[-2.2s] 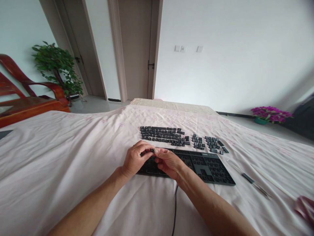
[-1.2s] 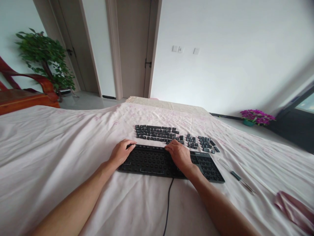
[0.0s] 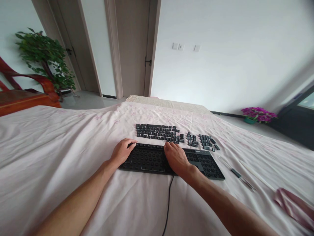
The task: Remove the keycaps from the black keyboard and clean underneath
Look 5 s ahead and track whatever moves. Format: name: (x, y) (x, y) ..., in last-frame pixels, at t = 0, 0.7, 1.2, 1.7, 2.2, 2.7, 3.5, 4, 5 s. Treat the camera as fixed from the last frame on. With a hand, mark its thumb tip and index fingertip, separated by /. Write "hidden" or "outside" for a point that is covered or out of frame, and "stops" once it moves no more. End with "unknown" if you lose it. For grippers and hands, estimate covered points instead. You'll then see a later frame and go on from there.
black keycap: (168, 142) (168, 142) (168, 142) (168, 142) (168, 141) (166, 136) (152, 146) (168, 140) (169, 145)
left hand: (135, 144)/(137, 143) (129, 137)/(132, 131) (133, 135)/(133, 128) (128, 134)/(131, 129) (132, 137)/(132, 131) (139, 140)/(139, 132) (151, 146)/(153, 144) (147, 144)/(148, 136) (137, 142)/(138, 137)
right hand: (169, 152)/(165, 152) (208, 152)/(205, 146) (206, 151)/(204, 146) (187, 143)/(185, 143) (169, 139)/(170, 141) (166, 136)/(166, 139) (153, 144)/(153, 146) (169, 141)/(167, 141) (172, 146)/(168, 147)

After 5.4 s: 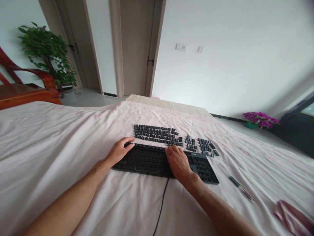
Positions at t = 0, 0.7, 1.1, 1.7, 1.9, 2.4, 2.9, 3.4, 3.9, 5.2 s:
black keycap: hidden (169, 145) (166, 142) (147, 149) (147, 150) (149, 153) (171, 148) (170, 149) hidden hidden
black keycap: (173, 146) (173, 146) (173, 146) (173, 146) (173, 146) (173, 146) hidden hidden hidden (151, 151)
left hand: (133, 144)/(136, 140) (133, 145)/(135, 140) (139, 144)/(142, 139) (147, 151)/(148, 148) (144, 151)/(148, 148) (146, 154)/(150, 148) (133, 143)/(135, 141) (133, 145)/(135, 143) (133, 146)/(135, 143) (150, 154)/(151, 148)
right hand: (169, 155)/(165, 152) (171, 144)/(171, 146) (166, 142)/(166, 143) unknown

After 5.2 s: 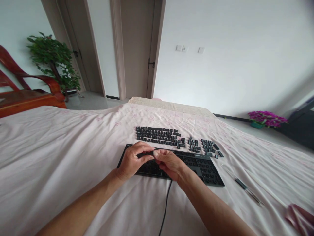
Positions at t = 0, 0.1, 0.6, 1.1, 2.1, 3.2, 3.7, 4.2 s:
black keycap: (154, 152) (152, 153) (152, 154) (163, 151) (176, 151) hidden hidden hidden
black keycap: (179, 147) (179, 147) (179, 147) (179, 147) hidden (178, 147) (159, 151) (152, 154)
left hand: (153, 156)/(154, 150) (152, 156)/(153, 151) (152, 156)/(154, 151) (150, 157)/(153, 146) (134, 145)/(136, 144) (134, 145)/(136, 145) (153, 157)/(152, 144) (151, 156)/(153, 152)
right hand: (154, 153)/(156, 157) (153, 155)/(154, 156) (153, 154)/(154, 156) (164, 152)/(163, 156) (180, 156)/(176, 156) (180, 146)/(179, 148) (158, 151)/(160, 155) (153, 154)/(153, 158)

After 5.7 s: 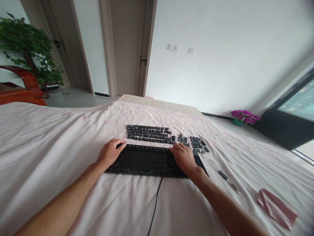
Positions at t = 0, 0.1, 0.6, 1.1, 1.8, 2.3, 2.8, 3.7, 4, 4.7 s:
left hand: (125, 144)/(126, 144) (125, 144)/(127, 144) (124, 143)/(126, 142) (117, 138)/(120, 137) (119, 139)/(121, 138) (120, 141)/(122, 139) stops
right hand: (173, 151)/(171, 154) (175, 153)/(170, 152) (179, 153)/(170, 150) (201, 153)/(198, 149) (200, 156)/(197, 150) (199, 156)/(196, 150) (197, 150)/(195, 147) (182, 146)/(180, 146) (182, 151)/(180, 152) (182, 152)/(178, 151)

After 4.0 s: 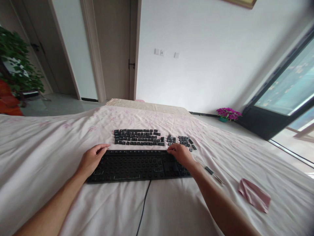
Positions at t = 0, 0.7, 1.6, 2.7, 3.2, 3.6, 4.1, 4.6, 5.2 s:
black keycap: (172, 148) (172, 148) (172, 148) (172, 148) (172, 148) (172, 148) (172, 147) (169, 154) (168, 154)
right hand: (169, 151)/(168, 152) (169, 152)/(166, 151) (165, 151)/(162, 151) (165, 151)/(163, 153) (168, 157)/(162, 155) (176, 148)/(172, 146) (173, 146)/(172, 148) (170, 153)/(168, 155) (171, 156)/(167, 155)

